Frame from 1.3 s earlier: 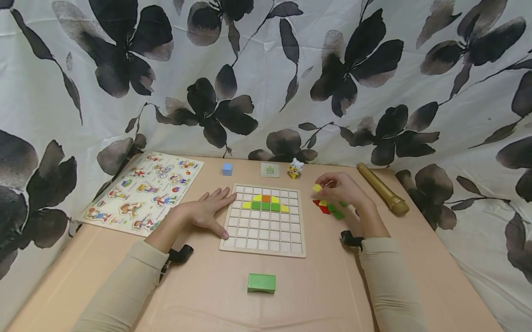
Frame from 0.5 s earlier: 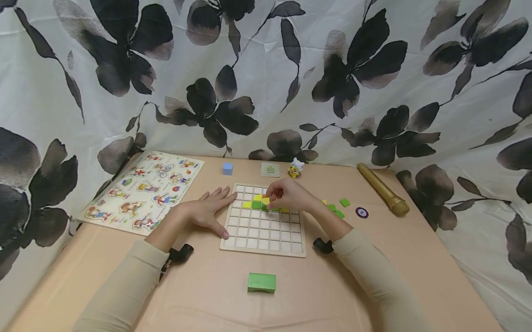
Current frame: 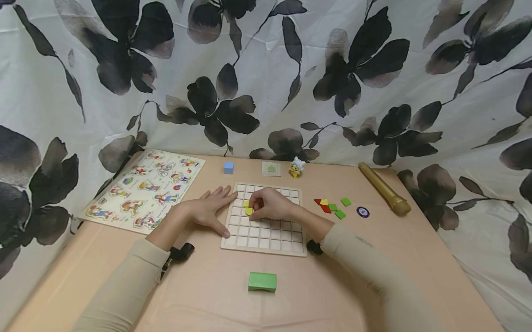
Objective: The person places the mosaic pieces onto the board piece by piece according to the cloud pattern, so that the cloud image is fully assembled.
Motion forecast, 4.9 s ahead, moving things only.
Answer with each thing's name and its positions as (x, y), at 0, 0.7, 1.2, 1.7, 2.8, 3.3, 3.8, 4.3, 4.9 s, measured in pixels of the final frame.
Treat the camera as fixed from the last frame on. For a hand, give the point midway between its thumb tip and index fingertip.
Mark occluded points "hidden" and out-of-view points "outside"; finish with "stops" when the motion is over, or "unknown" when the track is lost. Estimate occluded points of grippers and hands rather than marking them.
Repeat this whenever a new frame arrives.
green square mosaic piece: (333, 207) (333, 207) (333, 207) hidden (333, 208) (332, 202) (323, 189) (292, 191) (262, 203)
right hand: (248, 215) (248, 214) (247, 214) (268, 191) (331, 207) (330, 204) (324, 188) (293, 192) (263, 204)

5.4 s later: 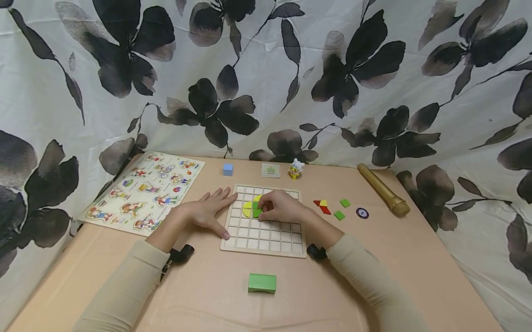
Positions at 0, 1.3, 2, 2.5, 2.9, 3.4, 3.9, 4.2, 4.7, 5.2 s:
green square mosaic piece: (345, 203) (345, 203) (344, 203) (343, 202) (335, 195) (309, 188) (280, 200) (273, 209) (267, 214) (267, 213)
right hand: (256, 216) (318, 185) (344, 201) (342, 204) (335, 192) (309, 190) (280, 203) (272, 211) (265, 216) (270, 210)

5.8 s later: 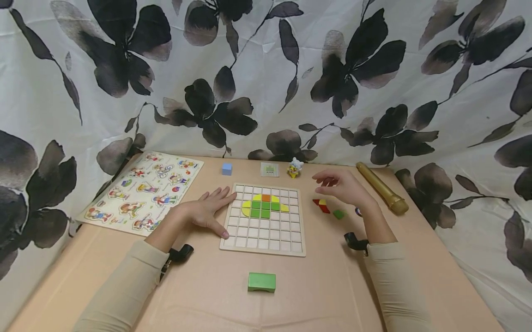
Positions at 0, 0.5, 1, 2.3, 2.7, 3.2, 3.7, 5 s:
green square mosaic piece: (338, 214) (338, 214) (337, 213) (312, 190) (289, 196) (277, 210) (275, 214) (275, 215)
right hand: (313, 186) (333, 199) (335, 216) (313, 190) (290, 197) (277, 211) (275, 217) (319, 192)

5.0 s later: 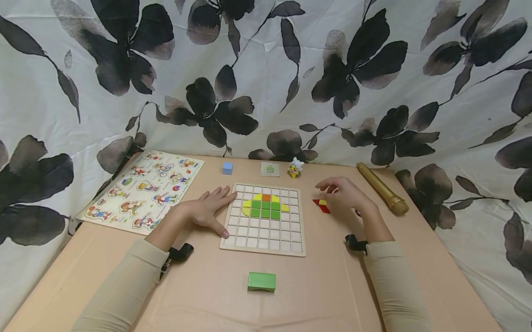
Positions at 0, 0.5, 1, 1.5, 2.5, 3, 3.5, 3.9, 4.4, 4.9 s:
yellow quarter-circle mosaic piece: (322, 202) (322, 202) (329, 201) (316, 194) (285, 214) stops
right hand: (319, 192) (323, 201) (329, 203) (315, 194) (282, 217) (283, 218) (296, 198) (316, 194) (314, 201) (312, 202)

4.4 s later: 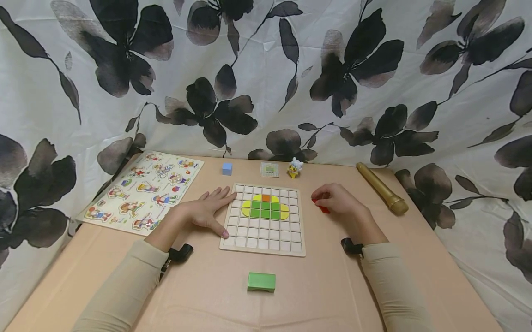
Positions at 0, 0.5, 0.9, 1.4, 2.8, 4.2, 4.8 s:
red triangle mosaic piece: (315, 201) (313, 199) (302, 194) (266, 200) (253, 223) stops
right hand: (313, 201) (312, 201) (301, 195) (265, 201) (251, 225) (320, 205) (319, 210)

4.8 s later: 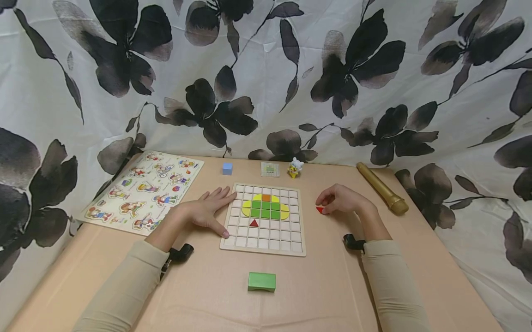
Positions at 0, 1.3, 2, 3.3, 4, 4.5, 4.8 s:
red triangle mosaic piece: (320, 209) (289, 198) (264, 222) stops
red triangle mosaic piece: (325, 211) (325, 211) (325, 211) (325, 211) (323, 211) (320, 207) (316, 201)
right hand: (319, 210) (289, 197) (264, 223) (297, 194) (323, 211) (320, 209) (314, 201)

